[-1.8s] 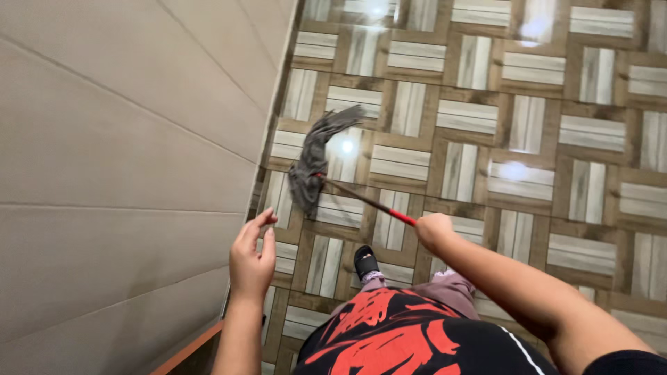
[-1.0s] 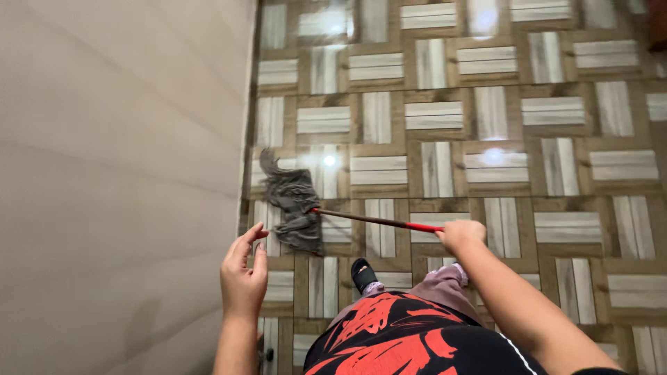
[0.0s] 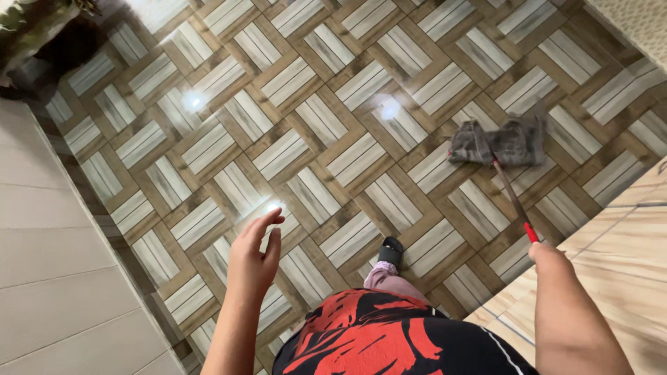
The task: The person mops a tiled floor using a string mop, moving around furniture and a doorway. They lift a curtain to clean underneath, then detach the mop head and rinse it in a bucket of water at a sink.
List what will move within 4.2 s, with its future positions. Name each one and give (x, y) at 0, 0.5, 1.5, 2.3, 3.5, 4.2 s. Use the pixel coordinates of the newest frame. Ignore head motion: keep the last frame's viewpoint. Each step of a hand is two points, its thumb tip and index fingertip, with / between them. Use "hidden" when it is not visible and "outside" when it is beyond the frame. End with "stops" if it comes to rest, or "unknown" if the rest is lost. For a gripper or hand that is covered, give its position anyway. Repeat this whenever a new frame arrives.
grey string mop with red handle: (497, 164) (482, 165) (292, 188) (338, 219) (427, 299) (366, 348)
left hand: (278, 230)/(279, 209) (254, 223)/(254, 203) (134, 251)/(139, 234) (205, 309)/(218, 293) (198, 345)/(215, 337) outside
right hand: (533, 243)/(541, 251) (485, 238)/(491, 239) (347, 284)/(356, 255) (411, 313)/(420, 326) outside outside

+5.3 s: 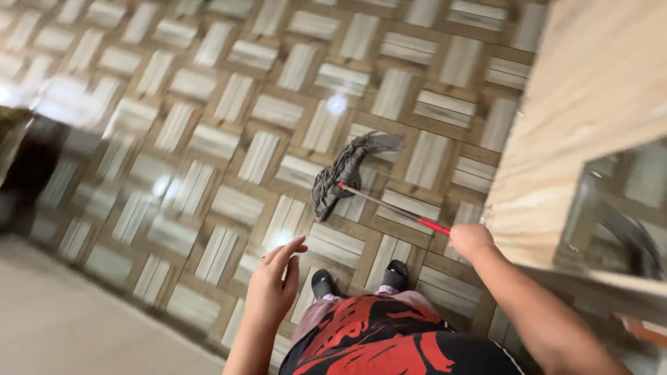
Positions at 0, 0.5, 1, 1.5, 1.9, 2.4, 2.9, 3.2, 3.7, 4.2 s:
grey string mop with red handle: (345, 187) (288, 281) (291, 329) (299, 332) (290, 348) outside outside (331, 370) outside outside
left hand: (295, 258)/(301, 237) (259, 343)/(250, 322) outside outside outside outside outside outside outside outside
right hand: (453, 245)/(460, 242) (389, 255)/(392, 250) (403, 278)/(405, 276) (397, 264)/(399, 254) (330, 234)/(327, 224) (329, 309)/(322, 300) (332, 271)/(332, 261) (301, 242)/(296, 235) (240, 342)/(233, 341) outside

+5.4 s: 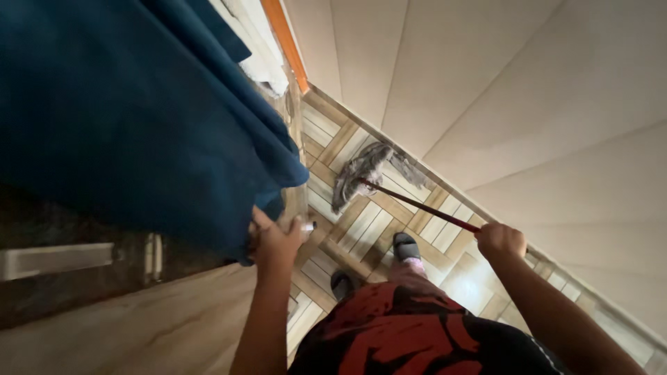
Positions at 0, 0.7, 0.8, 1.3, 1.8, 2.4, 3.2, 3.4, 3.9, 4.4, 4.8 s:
grey string mop with red handle: (366, 182) (342, 166) (351, 174) (404, 191) (339, 144) (305, 113) (384, 178) (387, 177) (325, 127) (305, 112) (314, 146)
dark wooden door with orange edge: (167, 255) (262, 103) (275, 101) stops
dark blue hanging cloth: (135, 125) (121, 165) (107, 144) (107, 144) (107, 144) (107, 144) (107, 144) (107, 144) (105, 153) (99, 171) (105, 164)
left hand: (300, 216)/(246, 200) (270, 225)/(254, 213) (303, 213)/(291, 199) (316, 182)/(298, 158) (294, 182)/(265, 148) (283, 188)/(263, 159) (347, 189)/(329, 161) (335, 192)/(319, 167) (278, 202)/(228, 176) (274, 210)/(236, 196) (276, 217)/(233, 201)
right hand: (476, 233)/(487, 238) (458, 178)/(458, 175) (469, 192)/(473, 190) (546, 245)/(547, 248) (458, 166)/(463, 171) (397, 108)/(401, 106) (517, 230)/(516, 229) (523, 233)/(521, 234) (441, 146)/(444, 143) (383, 78)/(387, 78) (405, 104)/(404, 102)

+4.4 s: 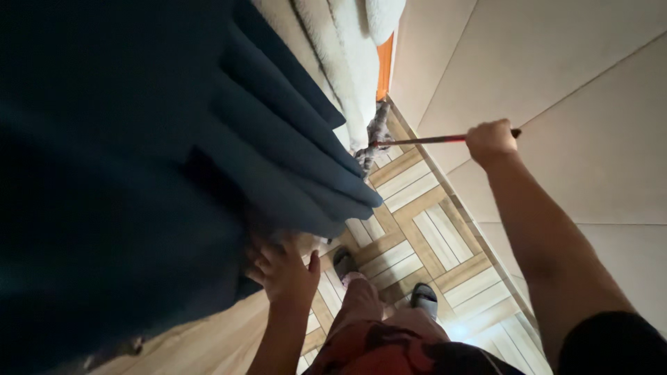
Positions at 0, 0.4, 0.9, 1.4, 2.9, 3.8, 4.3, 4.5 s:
grey string mop with red handle: (379, 144) (376, 184) (371, 236) (356, 250) outside outside outside outside
dark wooden door with orange edge: (359, 149) (359, 149) (336, 178) (164, 223) (412, 241) (548, 189) (612, 282) (612, 282)
dark blue hanging cloth: (162, 167) (170, 170) (188, 172) (253, 181) (502, 252) (631, 302) (639, 335) (639, 335)
left hand: (314, 252)/(283, 225) (315, 270)/(279, 241) (274, 296)/(226, 289) (214, 280)/(163, 269) (438, 316)/(386, 271) (495, 296)/(544, 253) outside outside
right hand: (479, 143)/(484, 143) (492, 181)/(492, 177) (506, 256)/(502, 246) (459, 341)/(467, 338) outside outside outside outside

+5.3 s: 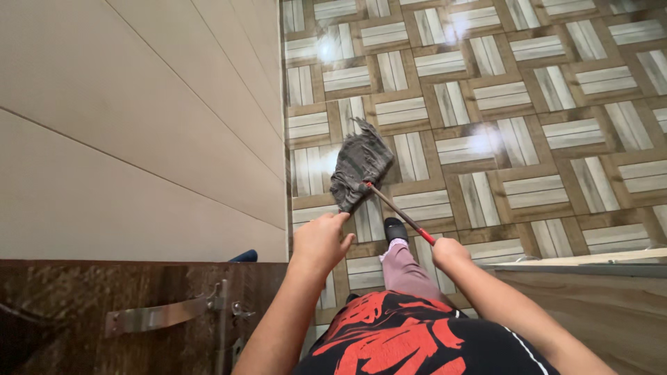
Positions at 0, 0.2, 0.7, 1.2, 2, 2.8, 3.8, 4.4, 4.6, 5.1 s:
grey string mop with red handle: (371, 186) (366, 185) (355, 158) (360, 143) (452, 171) (453, 202) (353, 225) (471, 248) (485, 276) (406, 287)
left hand: (352, 238)/(346, 217) (342, 233)/(337, 214) (343, 207)/(339, 192) (360, 174)/(356, 162) (372, 228)/(370, 212) (373, 262)/(375, 250) (381, 284)/(378, 271) outside outside outside
right hand: (441, 254)/(441, 253) (443, 256)/(444, 254) (426, 218)/(425, 212) (457, 185)/(463, 190) (492, 255)/(498, 257) (487, 303)/(489, 297) (456, 256)/(460, 256) (516, 329)/(524, 334) (493, 331)/(502, 334) outside

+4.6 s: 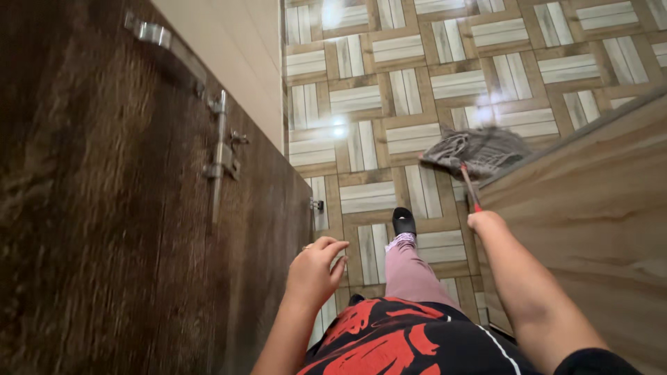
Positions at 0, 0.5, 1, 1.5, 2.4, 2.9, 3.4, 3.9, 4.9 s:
grey string mop with red handle: (464, 169) (391, 181) (363, 245) (421, 227) (439, 330) (437, 331) (383, 295) (346, 341) outside
left hand: (345, 259)/(346, 246) (344, 298)/(345, 285) (404, 365)/(401, 347) outside outside outside outside outside outside
right hand: (468, 216)/(477, 221) (448, 258)/(460, 256) (469, 286)/(477, 284) (513, 303)/(514, 300) outside outside (506, 359)/(500, 345) (467, 356)/(469, 352) outside

